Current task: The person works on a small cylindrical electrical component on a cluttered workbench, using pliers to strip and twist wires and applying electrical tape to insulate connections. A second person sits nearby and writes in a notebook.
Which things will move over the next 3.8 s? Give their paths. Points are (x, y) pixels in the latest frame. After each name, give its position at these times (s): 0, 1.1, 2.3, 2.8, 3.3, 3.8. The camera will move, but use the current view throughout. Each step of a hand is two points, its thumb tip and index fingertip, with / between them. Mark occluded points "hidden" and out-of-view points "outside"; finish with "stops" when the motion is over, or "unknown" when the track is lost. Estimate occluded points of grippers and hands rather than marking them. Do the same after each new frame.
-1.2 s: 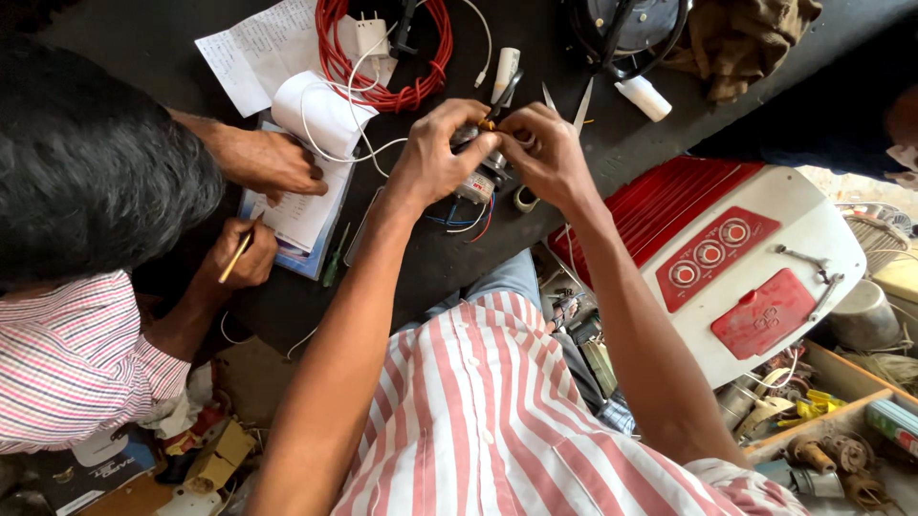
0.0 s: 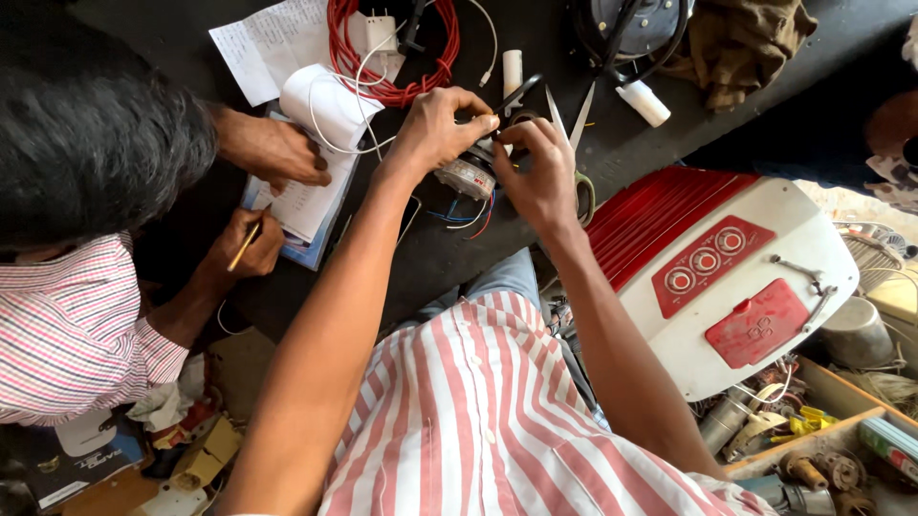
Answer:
black cable with yellow wire ends: (512, 97) (496, 86) (507, 94) (506, 90) (502, 97) (496, 97)
left hand: (493, 120)/(484, 113) (479, 122)/(475, 112) (485, 131)/(484, 110) (479, 130)/(478, 116) (479, 128)/(478, 114) (472, 127)/(473, 109)
right hand: (497, 148)/(506, 138) (494, 125)/(502, 121) (491, 141)/(510, 99) (522, 150)/(518, 116) (498, 145)/(517, 102) (513, 153)/(514, 113)

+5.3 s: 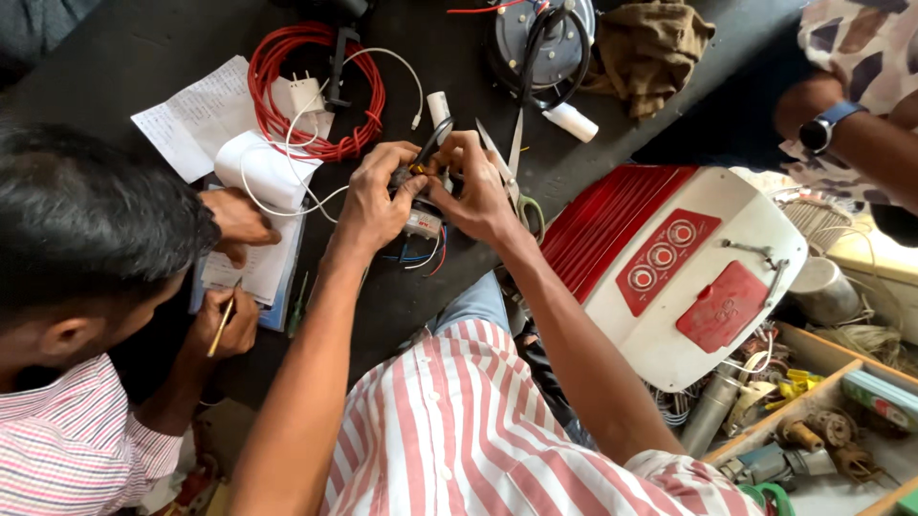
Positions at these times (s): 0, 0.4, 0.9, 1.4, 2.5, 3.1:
black cable with yellow wire ends: (433, 140) (427, 139) (430, 142) (419, 132) (417, 166) (459, 148)
right hand: (434, 183)/(448, 150) (451, 182)/(461, 147) (436, 184)/(445, 141) (445, 175)/(448, 159) (432, 162)/(412, 144) (485, 184)/(485, 158)

